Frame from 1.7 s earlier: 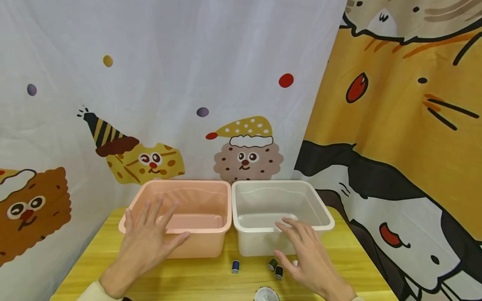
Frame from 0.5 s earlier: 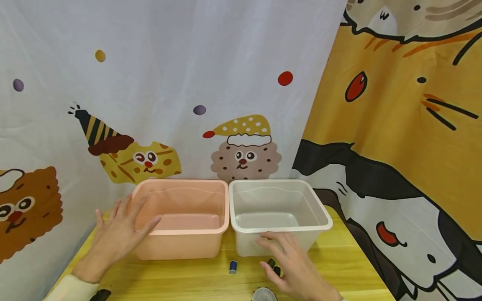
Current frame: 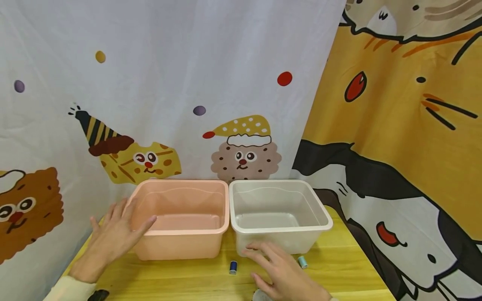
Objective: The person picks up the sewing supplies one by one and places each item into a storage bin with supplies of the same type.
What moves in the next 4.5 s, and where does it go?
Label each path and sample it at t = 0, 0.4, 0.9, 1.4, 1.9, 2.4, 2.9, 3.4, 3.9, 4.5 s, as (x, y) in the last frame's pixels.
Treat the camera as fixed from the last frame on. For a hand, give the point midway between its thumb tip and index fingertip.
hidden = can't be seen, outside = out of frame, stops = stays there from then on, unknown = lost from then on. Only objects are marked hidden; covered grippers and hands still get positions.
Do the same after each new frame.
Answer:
right hand: (247, 266) (241, 266) (235, 265) (233, 266) (231, 268) (231, 273) stops

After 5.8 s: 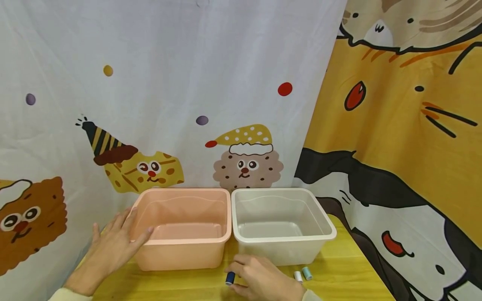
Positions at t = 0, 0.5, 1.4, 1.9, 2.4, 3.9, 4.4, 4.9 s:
blue thread spool: (230, 278) (228, 276) (221, 263) (221, 247) (218, 232) (202, 207) (197, 211) (191, 215)
right hand: (227, 284) (225, 282) (219, 268) (219, 250) (216, 236) (198, 211) (194, 215) (187, 221)

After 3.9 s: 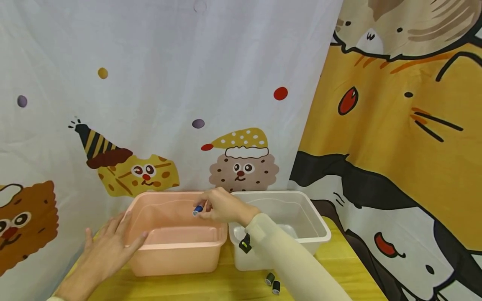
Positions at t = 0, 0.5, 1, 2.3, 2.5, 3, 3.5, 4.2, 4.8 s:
blue thread spool: (198, 210) (193, 214) (187, 218) hidden hidden hidden hidden hidden hidden
right hand: (194, 214) (190, 218) (183, 224) (196, 217) (200, 218) (209, 218) (233, 219) (257, 237) (266, 257)

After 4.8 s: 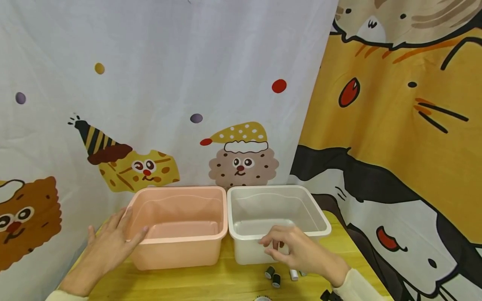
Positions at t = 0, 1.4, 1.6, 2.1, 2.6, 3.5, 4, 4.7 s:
black thread spool: (276, 281) (276, 281) (276, 281) (276, 277) (275, 275) (276, 276) (273, 276) (265, 272)
right hand: (264, 252) (269, 271) (269, 274) (269, 277) (267, 276) (265, 276) (263, 275) (259, 274)

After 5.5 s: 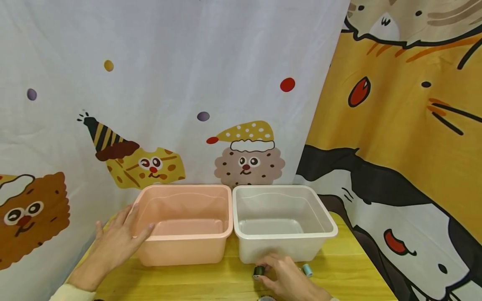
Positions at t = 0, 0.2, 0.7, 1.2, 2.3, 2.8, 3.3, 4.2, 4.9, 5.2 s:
dark green thread spool: (260, 270) (259, 270) (257, 269) (253, 268) (242, 258) (239, 246) (235, 238) (230, 223) (228, 213) (226, 207)
black thread spool: (257, 273) (253, 271) (223, 264) stops
right hand: (258, 274) (258, 274) (254, 273) (251, 272) (240, 261) (236, 250) (231, 242) (228, 226) (225, 215) (224, 210)

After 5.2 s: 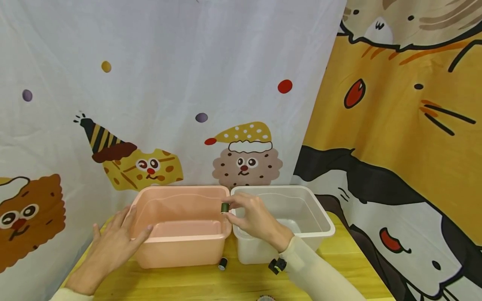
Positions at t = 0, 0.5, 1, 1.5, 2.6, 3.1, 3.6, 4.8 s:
dark green thread spool: (225, 207) (219, 202) (214, 200) (210, 200) (191, 201) (190, 204) (188, 207) (209, 229)
right hand: (223, 210) (218, 205) (211, 204) (206, 204) (190, 207) stops

